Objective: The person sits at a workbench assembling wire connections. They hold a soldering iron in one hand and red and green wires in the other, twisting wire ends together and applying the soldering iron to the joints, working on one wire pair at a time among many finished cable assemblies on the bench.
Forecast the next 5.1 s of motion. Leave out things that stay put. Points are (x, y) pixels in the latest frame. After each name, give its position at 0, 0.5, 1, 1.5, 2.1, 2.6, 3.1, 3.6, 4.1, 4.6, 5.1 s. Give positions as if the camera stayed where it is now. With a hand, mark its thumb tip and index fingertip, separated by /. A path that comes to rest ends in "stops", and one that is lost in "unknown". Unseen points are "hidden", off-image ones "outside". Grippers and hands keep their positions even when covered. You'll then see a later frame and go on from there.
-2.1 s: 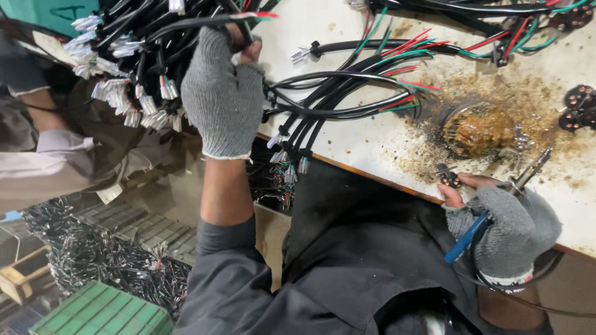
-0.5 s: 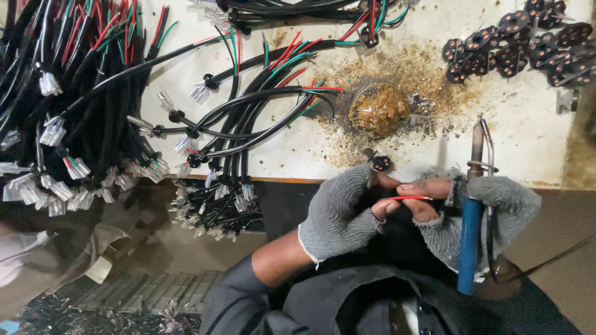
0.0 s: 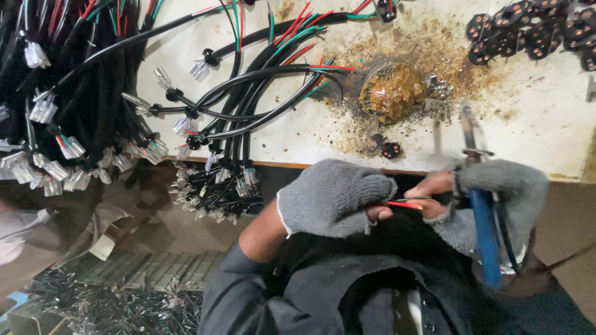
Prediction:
blue-handled soldering iron: (481, 195) (483, 176) (485, 177) (492, 163) (484, 175) (470, 164) (448, 166) (431, 172) (468, 194) (444, 219) (444, 219)
black cable with red and green wires: (377, 204) (372, 171) (371, 173) (378, 169) (374, 182) (334, 130) (339, 126) (335, 134) (365, 168) stops
left hand: (387, 221)/(381, 201) (388, 172)/(388, 164) (387, 174)/(379, 168) (395, 182)/(387, 163) (396, 191)/(392, 178) (362, 132)/(346, 130) (368, 124)/(354, 121) (369, 128)/(358, 124) (371, 183)/(369, 164) (373, 180)/(368, 162) (376, 178)/(368, 164)
right hand: (428, 202)/(449, 176) (421, 175)/(458, 162) (434, 177)/(434, 171) (422, 176)/(427, 167) (418, 174)/(422, 169) (416, 154)/(427, 152) (400, 154)/(423, 160) (385, 158)/(410, 157) (418, 209)/(431, 182) (413, 212)/(427, 186) (411, 193)/(423, 195)

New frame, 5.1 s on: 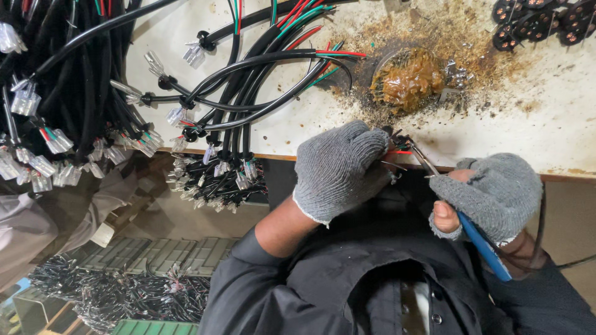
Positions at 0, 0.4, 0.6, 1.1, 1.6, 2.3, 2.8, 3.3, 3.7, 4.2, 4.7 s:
blue-handled soldering iron: (458, 210) (444, 211) (443, 211) (452, 211) (451, 209) (469, 210) (484, 174) (473, 169) (513, 168) (484, 175) (474, 181)
black cable with red and green wires: (382, 154) (384, 155) (387, 155) (385, 151) (384, 151) (385, 151) (384, 150) (374, 154) (365, 168) (378, 172) (372, 173)
round black socket with copper terminals: (401, 142) (401, 142) (401, 142) (401, 142) (401, 142) (401, 142) (401, 142) (398, 143) (396, 130) (400, 132) (382, 129)
left hand: (390, 168)/(381, 152) (391, 170)/(383, 151) (391, 174)/(384, 151) (393, 167)/(381, 150) (395, 163)/(381, 153) (397, 168)/(381, 150) (396, 169)/(382, 152) (383, 181)/(385, 138) (387, 175)/(384, 163) (388, 185)/(388, 161) (397, 181)/(382, 177)
right hand: (424, 183)/(436, 185) (420, 192)/(433, 207) (413, 196)/(432, 207) (424, 199)/(430, 191) (432, 195)/(426, 184) (438, 194)/(446, 182) (436, 157)/(467, 141) (411, 157)/(451, 150) (426, 154)/(442, 145) (416, 174)/(421, 166) (408, 177)/(453, 163)

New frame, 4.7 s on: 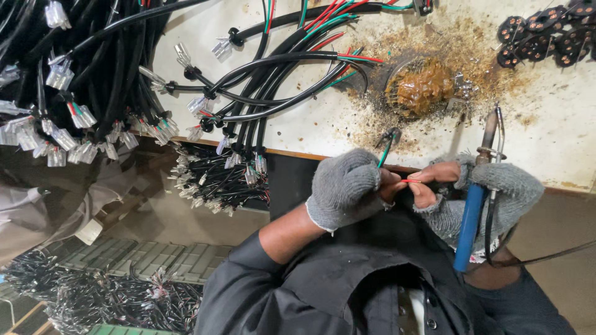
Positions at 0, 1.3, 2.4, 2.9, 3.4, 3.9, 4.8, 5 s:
blue-handled soldering iron: (477, 190) (506, 171) (447, 172) (453, 174) (455, 182) (450, 218) (457, 221) (453, 222)
black cable with red and green wires: (380, 177) (355, 104) (391, 168) (391, 155) (394, 150) stops
round black socket with copper terminals: (393, 135) (378, 59) (414, 161) (406, 151) stops
left hand: (405, 185)/(391, 180) (386, 110)/(369, 106) (388, 193)/(379, 180) (396, 162)/(389, 157) (392, 158)/(389, 151) (398, 157)/(391, 151) (399, 156)/(393, 150) (398, 163)/(394, 150)
right hand: (414, 183)/(457, 172) (442, 154)/(503, 158) (408, 165)/(412, 160) (407, 167)/(418, 156) (408, 188)/(431, 167) (425, 202)/(431, 189) (426, 210)/(432, 200) (425, 206)/(427, 190)

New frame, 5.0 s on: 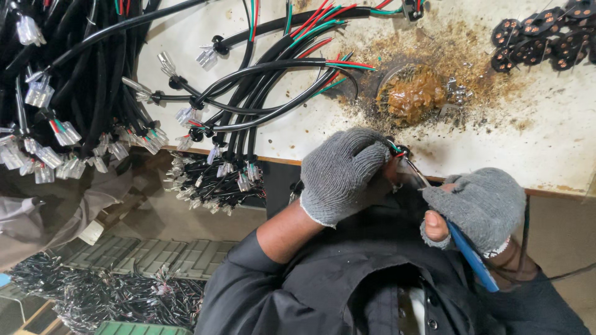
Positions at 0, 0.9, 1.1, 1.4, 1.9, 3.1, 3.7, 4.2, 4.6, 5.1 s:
blue-handled soldering iron: (449, 223) (457, 228) (460, 231) (463, 232) (515, 193) (515, 178) (469, 164) (449, 180) (465, 170) (464, 177)
black cable with red and green wires: (389, 152) (388, 149) (389, 149) (390, 151) (388, 143) (391, 143) (391, 141) (345, 179) (334, 175) (392, 224)
round black socket with copper terminals: (402, 151) (401, 150) (401, 150) (403, 150) (401, 147) (404, 145) (404, 143) (384, 172) (384, 145) hidden
round black socket with copper terminals: hidden hidden hidden hidden hidden (446, 139) (438, 143) (432, 143) (430, 138) (430, 143)
left hand: (393, 167)/(389, 154) (392, 160)/(385, 153) (392, 159)/(385, 152) (395, 161)/(386, 153) (394, 152)/(385, 153) (398, 149)/(385, 149) (398, 151)/(387, 147) (344, 185)/(344, 158) (327, 189)/(328, 172) (407, 210)/(397, 206)
right hand: (421, 207)/(423, 191) (422, 205)/(422, 194) (424, 216)/(428, 200) (435, 214)/(437, 202) (485, 196)/(480, 165) (433, 164)/(474, 170) (427, 157)/(442, 138) (422, 168)/(412, 172) (419, 152)/(443, 160) (430, 157)/(441, 172)

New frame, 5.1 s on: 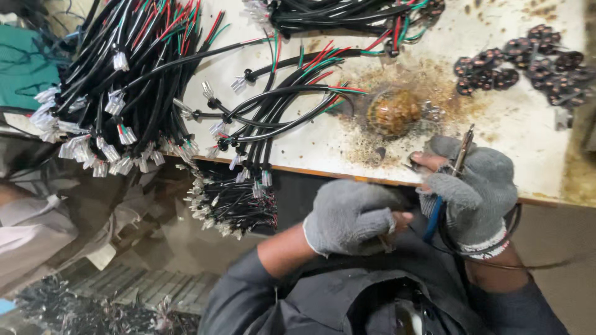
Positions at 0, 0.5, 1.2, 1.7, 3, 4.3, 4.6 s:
blue-handled soldering iron: (447, 186) (439, 184) (477, 216) (461, 220) (469, 216) (468, 182) (449, 182)
black cable with red and green wires: (281, 128) (289, 127) (362, 203) (377, 212) (373, 217) (345, 143) (349, 143)
left hand: (400, 217)/(390, 211) (299, 132)/(291, 123) (357, 207)/(354, 213) (388, 226)/(387, 203) (391, 232)/(390, 218) (375, 146)/(365, 142) (382, 143)/(368, 141)
right hand: (418, 171)/(427, 182) (416, 167)/(419, 175) (412, 210)/(421, 196) (408, 214)/(407, 203) (409, 223)/(417, 214) (426, 165)/(433, 171) (425, 168)/(423, 162)

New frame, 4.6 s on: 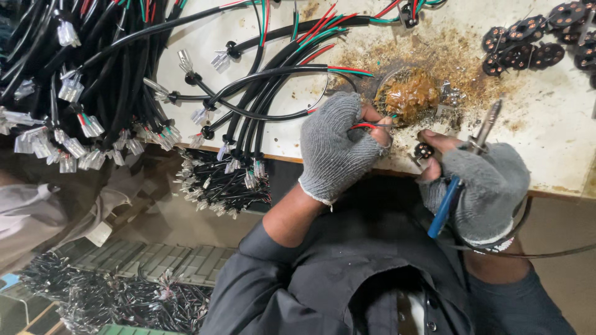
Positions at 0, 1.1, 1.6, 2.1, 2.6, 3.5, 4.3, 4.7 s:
blue-handled soldering iron: (463, 171) (481, 195) (458, 219) (458, 228) (448, 225) (446, 227) (515, 197) (471, 170)
black cable with red and green wires: (352, 129) (375, 176) (378, 183) (384, 185) (387, 187) (387, 187) (387, 182) (388, 179)
round black socket with copper terminals: (424, 151) (404, 162) stops
left hand: (389, 127)/(373, 124) (388, 187)/(389, 171) (388, 197)/(389, 174) (391, 188)/(392, 170) (396, 201)/(395, 173) (396, 189)/(396, 174) (397, 182)/(394, 167) (398, 185)/(395, 167)
right hand: (435, 154)/(435, 148) (423, 206)/(443, 179) (428, 214)/(447, 200) (434, 215)/(437, 203) (429, 217)/(426, 205) (429, 223)/(427, 216) (489, 202)/(473, 175) (441, 169)/(463, 150)

